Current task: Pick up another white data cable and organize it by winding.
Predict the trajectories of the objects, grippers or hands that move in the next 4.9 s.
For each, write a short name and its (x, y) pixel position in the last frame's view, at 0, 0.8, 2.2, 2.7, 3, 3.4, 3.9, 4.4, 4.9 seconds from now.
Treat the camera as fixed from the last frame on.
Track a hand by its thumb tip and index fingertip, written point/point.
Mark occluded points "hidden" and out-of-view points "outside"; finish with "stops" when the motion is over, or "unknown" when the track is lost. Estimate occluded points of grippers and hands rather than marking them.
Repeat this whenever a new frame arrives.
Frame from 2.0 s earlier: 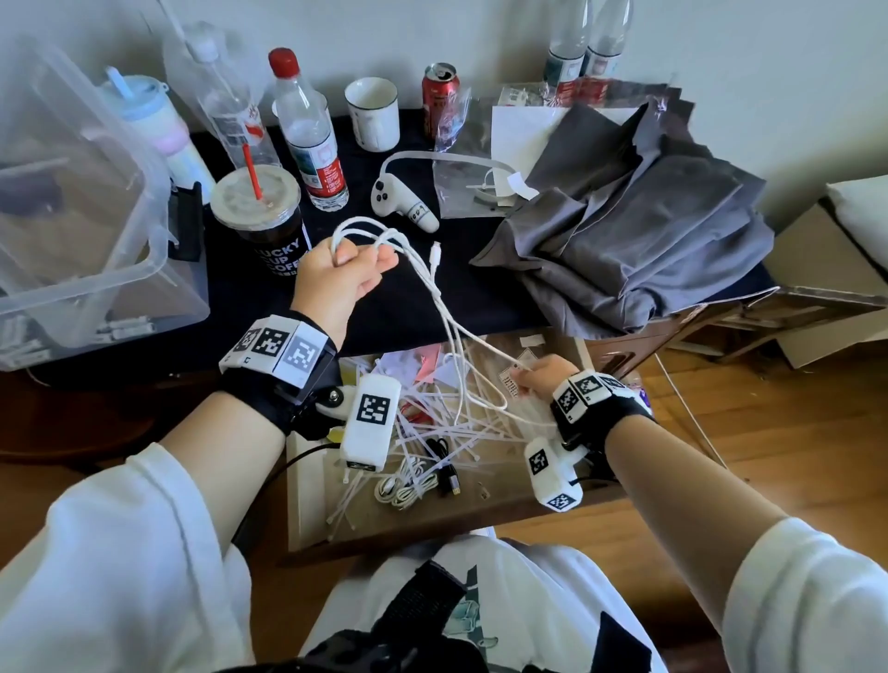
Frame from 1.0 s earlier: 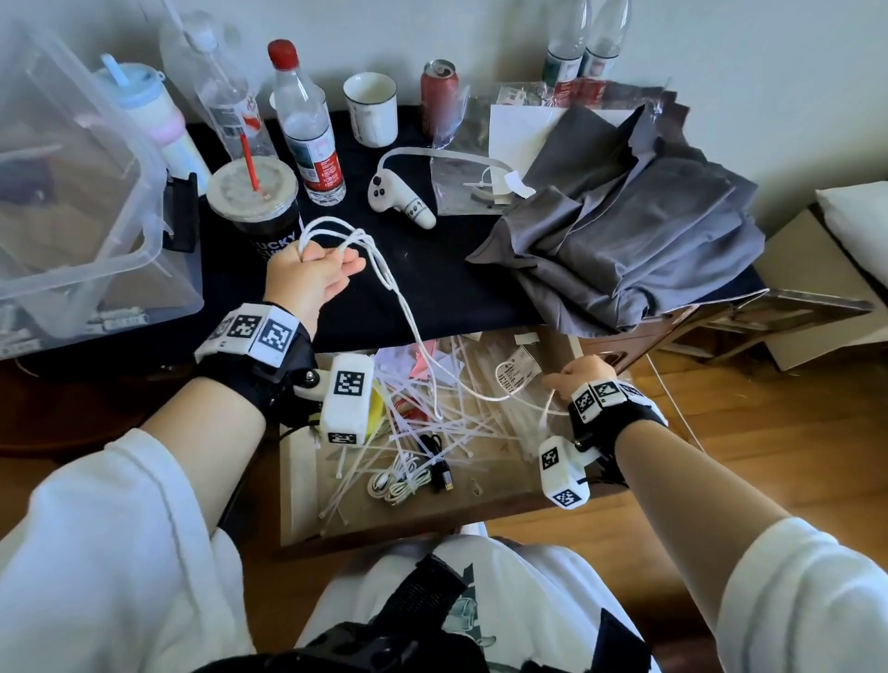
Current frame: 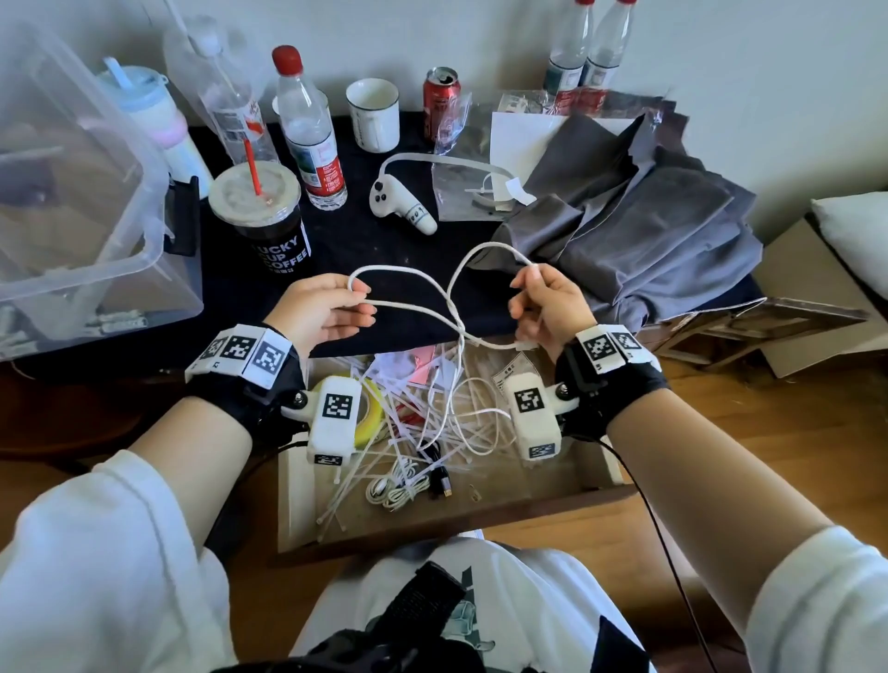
white data cable: (457, 327) (466, 304) (527, 324) (512, 329) (493, 313) (478, 318) (463, 293) (471, 338) (467, 349)
left hand: (363, 294)/(370, 291) (372, 269)/(381, 258) (380, 287)/(374, 284) (482, 268)/(499, 306) (494, 314)/(502, 316) (479, 311)/(488, 317) (382, 271)/(394, 273) (414, 308)/(389, 322) (343, 273)/(360, 287)
right hand: (531, 268)/(519, 285) (525, 229)/(506, 239) (592, 279)/(589, 283) (566, 237)/(532, 274) (496, 290)/(502, 282) (482, 301)/(491, 309) (564, 279)/(558, 284) (511, 291)/(530, 302) (516, 360)/(538, 372)

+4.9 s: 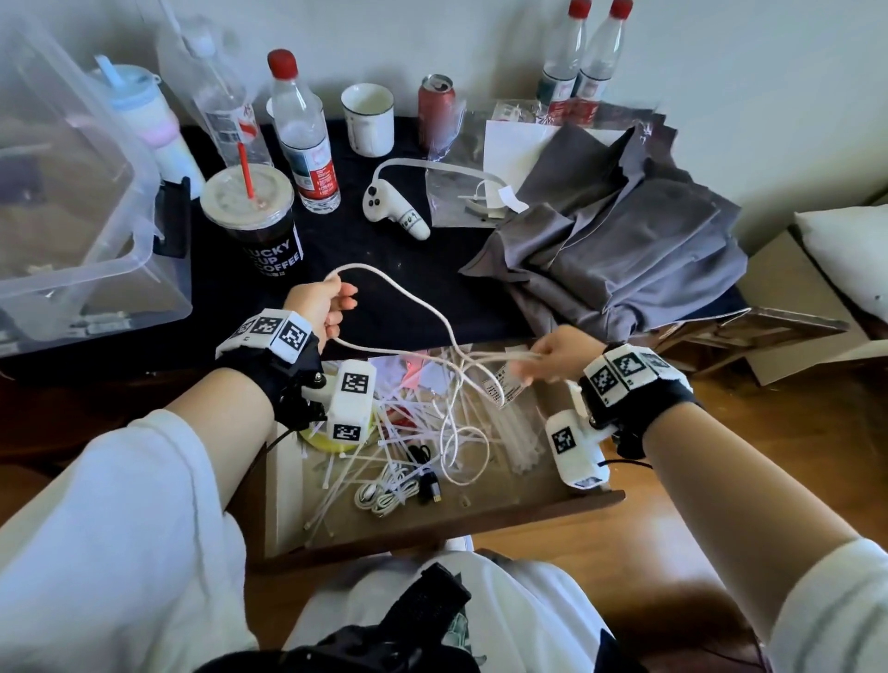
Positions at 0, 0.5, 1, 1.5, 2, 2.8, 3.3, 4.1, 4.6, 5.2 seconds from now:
white data cable: (458, 355) (493, 340) (494, 333) (477, 356) (502, 298) (507, 324) (439, 369) (434, 321) (447, 308) (410, 304)
left hand: (335, 278)/(352, 292) (348, 299)/(361, 324) (324, 299)/(330, 304) (460, 269)/(473, 289) (410, 315)/(417, 342) (362, 287)/(390, 306) (401, 294)/(396, 282) (419, 317)/(445, 305) (452, 278)/(460, 294) (420, 244)/(453, 253)
right hand: (507, 367)/(528, 379) (579, 245)/(578, 250) (555, 296)/(573, 310) (477, 324)/(472, 274) (506, 293)/(503, 291) (528, 320)/(529, 324) (449, 380)/(443, 387) (456, 299)/(446, 300) (470, 270)/(462, 291) (414, 335)/(408, 347)

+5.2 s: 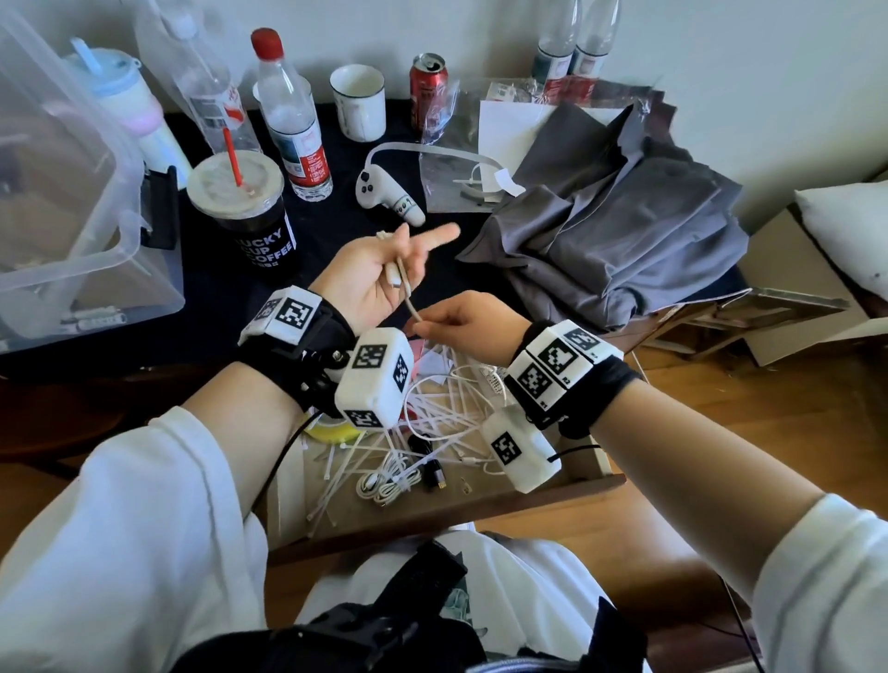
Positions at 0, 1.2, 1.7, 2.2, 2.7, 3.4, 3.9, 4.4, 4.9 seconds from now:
white data cable: (407, 291) (438, 289) (415, 308) (427, 311) (414, 279) (421, 321) (413, 251) (414, 321) (430, 282)
left hand: (415, 229)/(449, 238) (442, 210)/(486, 213) (430, 262)/(459, 295) (438, 268)/(478, 334) (416, 226)/(443, 236) (441, 291)/(452, 344) (408, 207)/(434, 196) (440, 293)/(455, 317) (442, 212)/(484, 217)
right hand: (411, 323)/(406, 335) (457, 284)/(442, 281) (418, 336)/(418, 336) (442, 281)/(455, 284) (417, 325)/(412, 333) (435, 304)/(439, 305) (451, 337)/(445, 341) (441, 301)/(436, 306) (438, 291)/(431, 311)

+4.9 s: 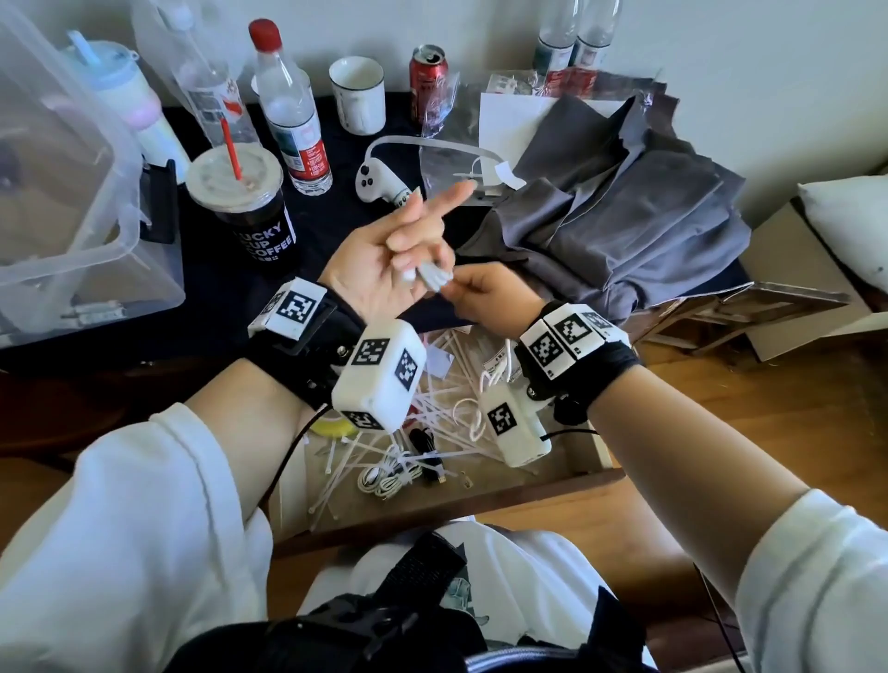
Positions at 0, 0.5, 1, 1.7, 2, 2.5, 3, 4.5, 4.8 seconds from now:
white data cable: (430, 275) (412, 283) (432, 298) (418, 282) (405, 331) (440, 273) (417, 291) (430, 289) (419, 281)
left hand: (441, 203)/(484, 209) (433, 245)/(461, 272) (445, 238)/(484, 328) (434, 247)/(441, 256) (438, 292)/(447, 331) (431, 202)/(467, 201) (439, 269)/(446, 277) (453, 304)/(467, 320) (430, 260)/(426, 287)
right hand: (438, 284)/(431, 304) (425, 318)/(422, 324) (436, 272)/(445, 276) (425, 321)/(428, 327) (426, 308)/(432, 305) (442, 275)/(431, 292) (426, 315)/(430, 319) (478, 284)/(447, 268) (453, 282)/(444, 265)

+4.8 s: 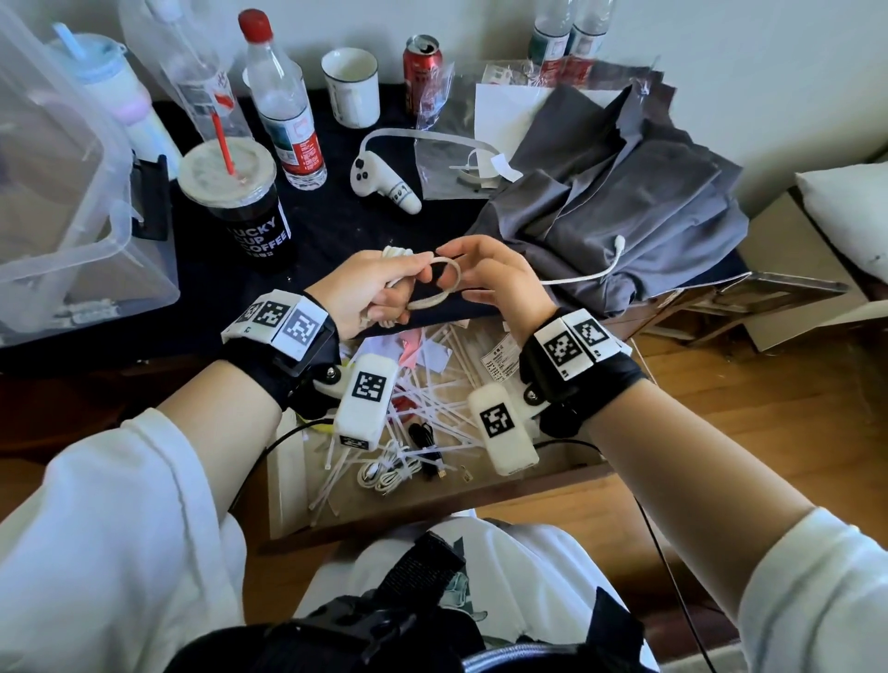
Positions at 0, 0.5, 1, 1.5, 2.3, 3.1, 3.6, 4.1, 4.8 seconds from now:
white data cable: (416, 275) (400, 229) (394, 268) (431, 303) (413, 321) (438, 281) (439, 309) (451, 316) (480, 321)
left hand: (427, 253)/(423, 281) (372, 169)/(414, 166) (410, 238)/(402, 246) (430, 247)/(487, 328) (446, 300)/(449, 321) (436, 218)/(440, 256) (439, 261)/(429, 290) (489, 298)/(503, 299) (513, 350)/(519, 327)
right hand: (450, 276)/(441, 258) (427, 337)/(426, 348) (405, 323)/(425, 335) (454, 257)/(460, 272) (424, 309)/(426, 315) (461, 245)/(440, 301) (442, 292)/(445, 322) (464, 300)/(456, 317) (470, 291)/(478, 301)

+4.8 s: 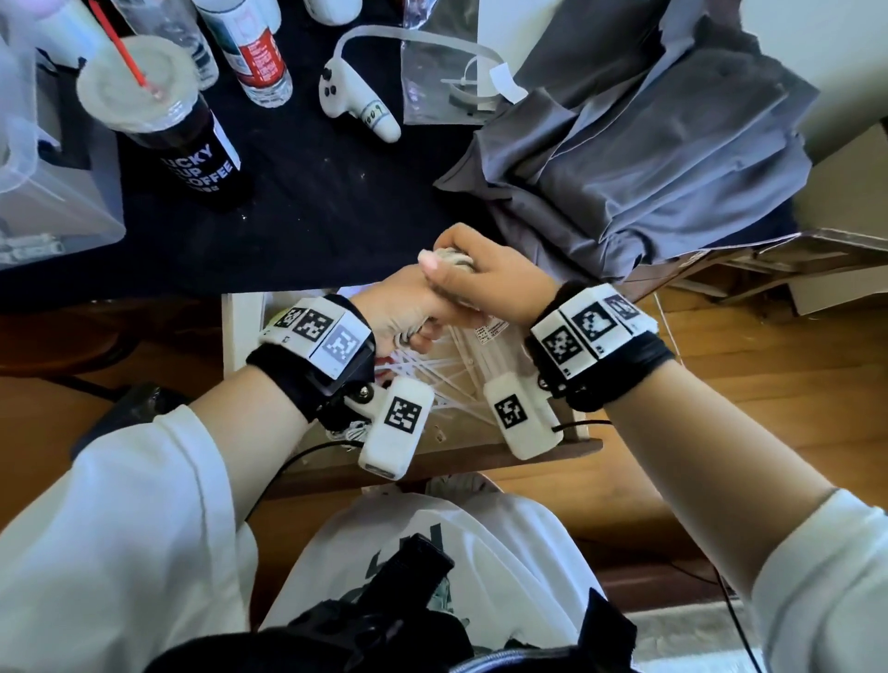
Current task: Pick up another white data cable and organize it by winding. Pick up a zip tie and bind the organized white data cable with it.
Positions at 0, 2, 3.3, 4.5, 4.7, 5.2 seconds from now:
white data cable: (433, 289) (191, 402) (246, 305) (270, 287) (268, 289) (251, 265)
left hand: (472, 325)/(479, 298) (222, 408)/(201, 417) (291, 328)/(274, 321) (311, 321)/(290, 314) (308, 313)/(291, 310) (287, 276)/(297, 273)
right hand: (418, 254)/(433, 264) (274, 444)/(305, 443) (344, 311)/(328, 291) (322, 296)/(310, 299) (316, 299)/(311, 301) (282, 277)/(271, 264)

